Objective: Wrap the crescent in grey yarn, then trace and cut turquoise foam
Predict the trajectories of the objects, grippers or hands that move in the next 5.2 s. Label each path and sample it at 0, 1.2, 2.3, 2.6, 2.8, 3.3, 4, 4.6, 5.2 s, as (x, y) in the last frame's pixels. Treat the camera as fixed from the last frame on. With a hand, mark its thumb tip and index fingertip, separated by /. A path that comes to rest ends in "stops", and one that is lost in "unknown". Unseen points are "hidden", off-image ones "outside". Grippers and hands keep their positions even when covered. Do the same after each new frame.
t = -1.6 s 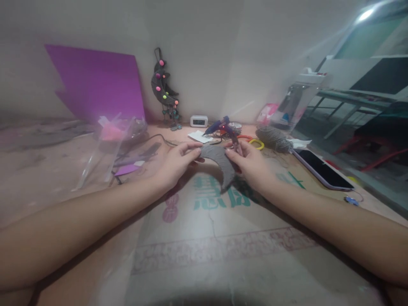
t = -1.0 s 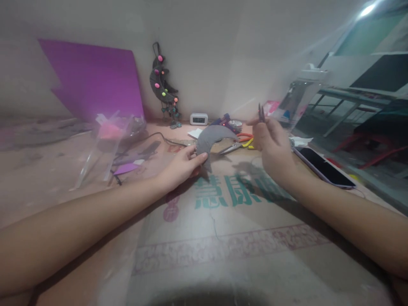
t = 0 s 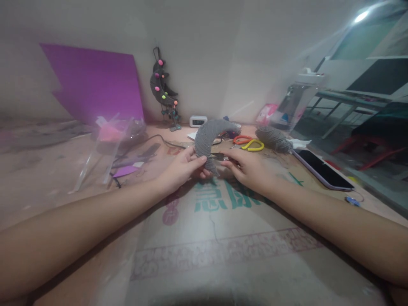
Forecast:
grey yarn-wrapped crescent: (207, 134) (206, 135) (213, 168) (217, 167) (217, 166) (210, 166) (217, 149) (214, 161) (209, 174)
small thread snips: (220, 156) (221, 156) (232, 151) (237, 149) (232, 158) (228, 158) (238, 144) (227, 155) (227, 167)
left hand: (214, 159)/(209, 154) (213, 158)/(209, 154) (206, 152)/(205, 164) (218, 175)/(213, 161) (222, 178)/(215, 158) (208, 165)/(213, 148) (199, 147)/(196, 155) (207, 153)/(203, 162) (211, 160)/(210, 164)
right hand: (223, 161)/(217, 156) (223, 160)/(218, 158) (232, 158)/(232, 153) (231, 155)/(232, 154) (225, 160)/(225, 159) (222, 161)/(224, 159) (226, 150)/(231, 150) (217, 162)/(218, 160) (217, 170)/(214, 167)

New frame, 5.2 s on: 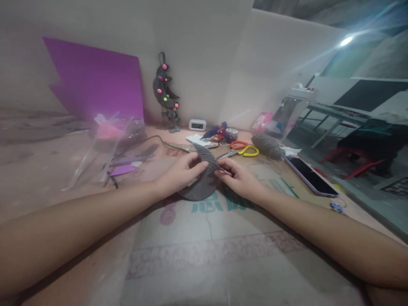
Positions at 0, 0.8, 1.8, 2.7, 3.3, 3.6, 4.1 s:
grey yarn-wrapped crescent: (207, 177) (206, 181) (206, 183) (205, 186) (207, 178) (206, 176) (206, 174)
small thread snips: (224, 170) (219, 161) (220, 159) (217, 163) (221, 156) (220, 158) (220, 160)
left hand: (210, 163)/(208, 166) (213, 167)/(209, 168) (210, 166)/(207, 169) (210, 170)/(206, 174) (211, 159)/(202, 165) (209, 158)/(201, 164) (208, 156)/(200, 162)
right hand: (214, 173)/(211, 170) (219, 165)/(210, 159) (220, 162)/(213, 155) (217, 166)/(211, 162) (221, 161)/(216, 154) (220, 163)/(216, 156) (218, 164)/(216, 160)

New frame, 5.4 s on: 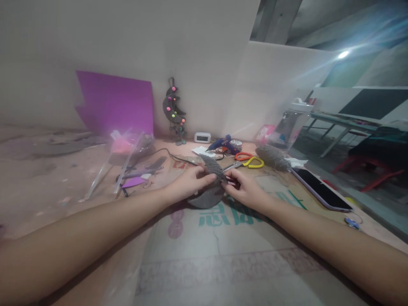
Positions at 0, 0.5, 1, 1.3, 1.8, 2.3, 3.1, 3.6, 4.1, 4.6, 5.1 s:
small thread snips: (230, 180) (228, 169) (227, 174) (223, 175) (225, 172) (224, 175) (228, 177) (224, 175) (223, 169) (225, 172) (226, 172)
left hand: (218, 178)/(211, 180) (217, 176)/(214, 179) (209, 171)/(203, 177) (218, 181)/(213, 183) (215, 182)/(210, 186) (217, 181)/(210, 186) (216, 182)/(214, 186) (220, 179)/(219, 174) (217, 168)/(211, 174) stops
right hand: (223, 185)/(224, 184) (227, 173)/(228, 172) (223, 178)/(224, 175) (219, 182)/(222, 179) (223, 178)/(222, 170) (223, 180)/(218, 173) (224, 180)/(222, 176) (223, 181)/(217, 170) (226, 173)/(222, 167) (224, 177)/(221, 171) (223, 177)/(219, 170)

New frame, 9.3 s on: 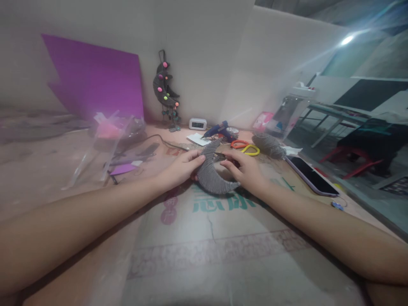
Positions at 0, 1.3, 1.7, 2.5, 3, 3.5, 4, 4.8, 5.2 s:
grey yarn-wrapped crescent: (207, 174) (209, 179) (211, 181) (212, 181) (212, 181) (216, 181) (203, 152) (207, 144) (209, 154)
left hand: (213, 159)/(207, 163) (209, 165)/(214, 161) (210, 167)/(217, 162) (211, 168)/(216, 163) (211, 165)/(205, 167) (212, 172)/(214, 164) (198, 151)/(199, 147) (205, 157)/(202, 163) unknown

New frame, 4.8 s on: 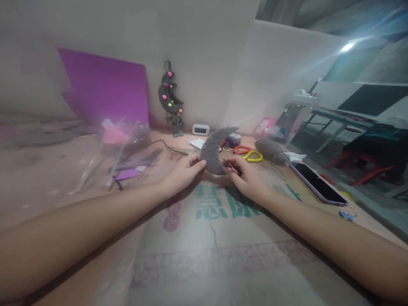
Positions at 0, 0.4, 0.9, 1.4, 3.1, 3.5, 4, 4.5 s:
grey yarn-wrapped crescent: (210, 150) (212, 159) (214, 170) (215, 165) (176, 149) stops
small thread snips: (229, 165) (229, 163) (241, 163) (235, 167) (220, 168) (221, 172) (220, 174) (217, 176)
right hand: (225, 169)/(222, 165) (230, 166)/(226, 165) (233, 162)/(229, 165) (230, 168)/(224, 168) (221, 176)/(215, 165) (220, 178)/(213, 171) (219, 179)/(213, 175) (220, 179)/(213, 177)

